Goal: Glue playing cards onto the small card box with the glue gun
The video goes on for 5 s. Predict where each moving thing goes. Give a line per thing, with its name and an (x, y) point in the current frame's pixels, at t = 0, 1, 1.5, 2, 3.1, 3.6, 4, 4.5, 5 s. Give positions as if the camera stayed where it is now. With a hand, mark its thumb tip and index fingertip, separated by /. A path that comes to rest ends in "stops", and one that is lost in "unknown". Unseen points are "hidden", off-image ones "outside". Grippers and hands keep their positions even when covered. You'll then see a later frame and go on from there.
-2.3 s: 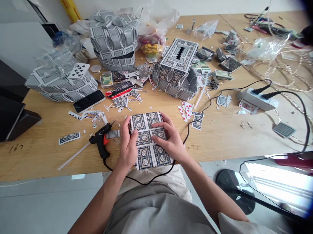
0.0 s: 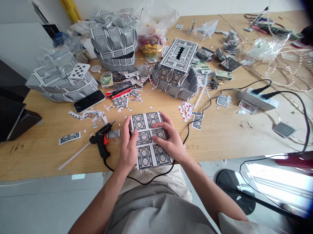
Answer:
left hand: (135, 130)/(129, 117) (135, 129)/(130, 116) (132, 132)/(125, 116) (165, 171)/(173, 164) (150, 163)/(129, 140) (157, 165)/(131, 138) (157, 169)/(130, 138) (141, 145)/(148, 142) (144, 148)/(152, 142)
right hand: (152, 137)/(152, 129) (152, 137)/(152, 129) (153, 136)/(153, 127) (151, 109)/(145, 112) (165, 129)/(161, 115) (162, 136)/(160, 119) (163, 135)/(161, 119) (155, 114)/(152, 111) (153, 136)/(149, 136)

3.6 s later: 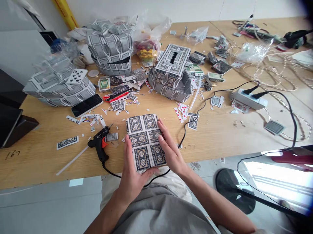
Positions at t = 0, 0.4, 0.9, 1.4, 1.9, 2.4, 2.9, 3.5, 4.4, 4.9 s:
left hand: (155, 166)/(129, 140) (155, 170)/(128, 140) (138, 147)/(145, 143) (142, 150)/(150, 143) (142, 150)/(148, 143) (144, 150)/(148, 143) (146, 147)/(149, 141) (146, 152)/(151, 145) (145, 150)/(151, 142) (145, 149)/(152, 139)
right hand: (159, 138)/(157, 121) (160, 136)/(158, 121) (152, 116)/(149, 114) (150, 137)/(147, 137) (150, 133)/(148, 132) (151, 99)/(150, 106) (154, 98)/(150, 110) stops

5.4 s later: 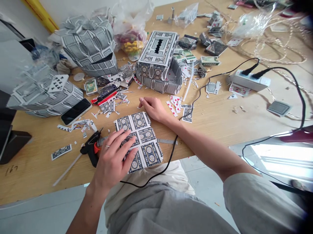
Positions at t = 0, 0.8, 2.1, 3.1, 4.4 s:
left hand: (134, 149)/(137, 138) (133, 153)/(140, 147) (127, 148)/(131, 150) (130, 146)/(133, 149) (127, 128)/(130, 124)

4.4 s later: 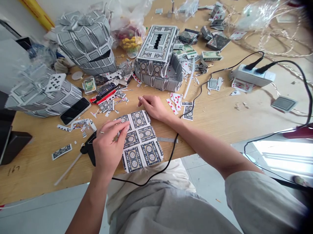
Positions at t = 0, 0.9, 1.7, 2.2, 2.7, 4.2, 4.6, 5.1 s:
left hand: (126, 127)/(130, 123) (131, 128)/(132, 129) (132, 129)/(132, 129) (128, 127)/(129, 129) (125, 134)/(119, 135) (134, 163)/(140, 153) (132, 161)/(138, 153) (134, 166)/(142, 161)

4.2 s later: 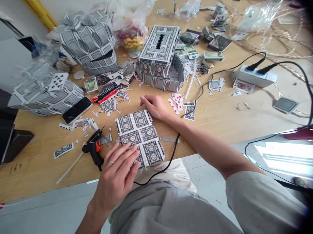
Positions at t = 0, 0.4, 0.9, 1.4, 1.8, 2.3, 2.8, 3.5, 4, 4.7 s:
left hand: (136, 162)/(143, 152) (134, 160)/(141, 153) (136, 165)/(144, 160) (133, 154)/(139, 150) (134, 145)/(136, 145) (131, 148)/(135, 152) (136, 166)/(140, 162) (138, 160)/(145, 155) (142, 167)/(151, 163) (144, 162)/(139, 139)

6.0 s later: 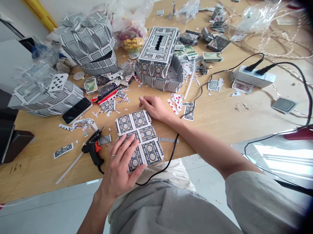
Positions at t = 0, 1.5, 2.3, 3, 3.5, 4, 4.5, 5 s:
left hand: (143, 162)/(140, 141) (150, 162)/(139, 142) (149, 162)/(139, 142) (149, 162)/(139, 142) (125, 146)/(115, 130) (127, 144)/(119, 129) (130, 144)/(118, 130) (130, 144)/(129, 134)
right hand: (137, 96)/(140, 108) (131, 113)/(128, 116) (131, 113)/(128, 116) (131, 115)/(128, 116) (131, 116)/(127, 116) stops

